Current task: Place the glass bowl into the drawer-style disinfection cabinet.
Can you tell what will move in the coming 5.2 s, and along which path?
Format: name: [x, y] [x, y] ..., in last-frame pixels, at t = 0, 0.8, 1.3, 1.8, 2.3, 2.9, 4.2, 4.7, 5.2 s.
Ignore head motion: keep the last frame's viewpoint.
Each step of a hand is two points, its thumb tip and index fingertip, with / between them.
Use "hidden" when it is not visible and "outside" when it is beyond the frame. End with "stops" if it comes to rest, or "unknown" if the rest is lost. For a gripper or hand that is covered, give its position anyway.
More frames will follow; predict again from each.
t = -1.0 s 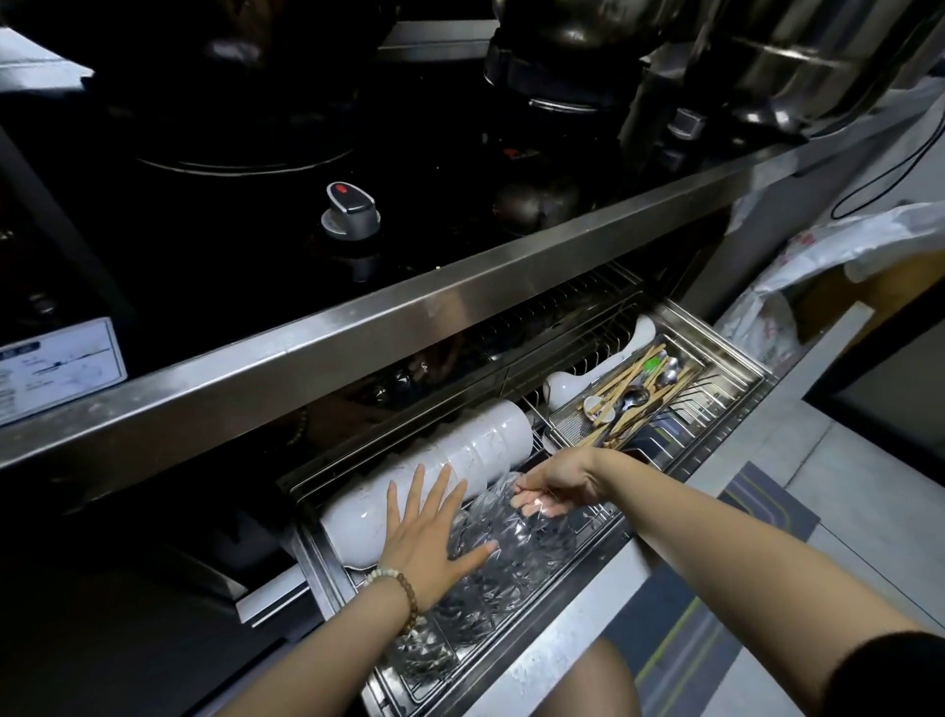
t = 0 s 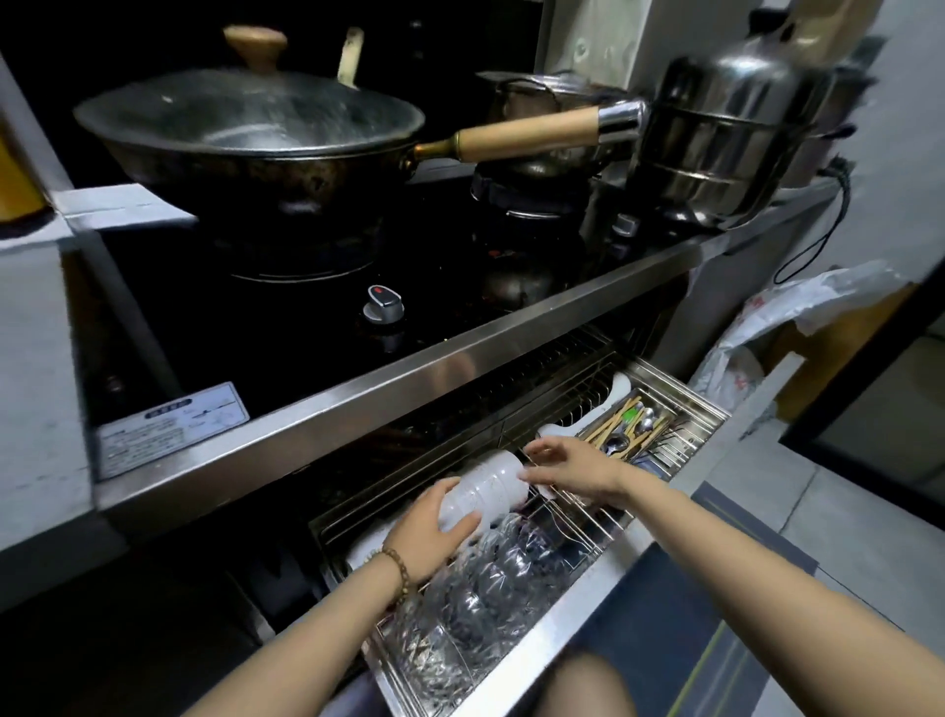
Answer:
clear patterned glass bowl: hidden outside outside outside outside [528, 387] [563, 506] [557, 517] [553, 526]
left hand: [481, 511]/[460, 473] [54, 307]/[81, 241] outside outside outside [520, 376]/[475, 331] [520, 531]/[491, 483] [520, 533]/[490, 485] [509, 492]/[500, 438]
right hand: [517, 476]/[522, 453] [224, 324]/[242, 236] outside outside outside [561, 374]/[529, 368] [551, 490]/[556, 500] [541, 507]/[544, 514] [562, 484]/[568, 449]

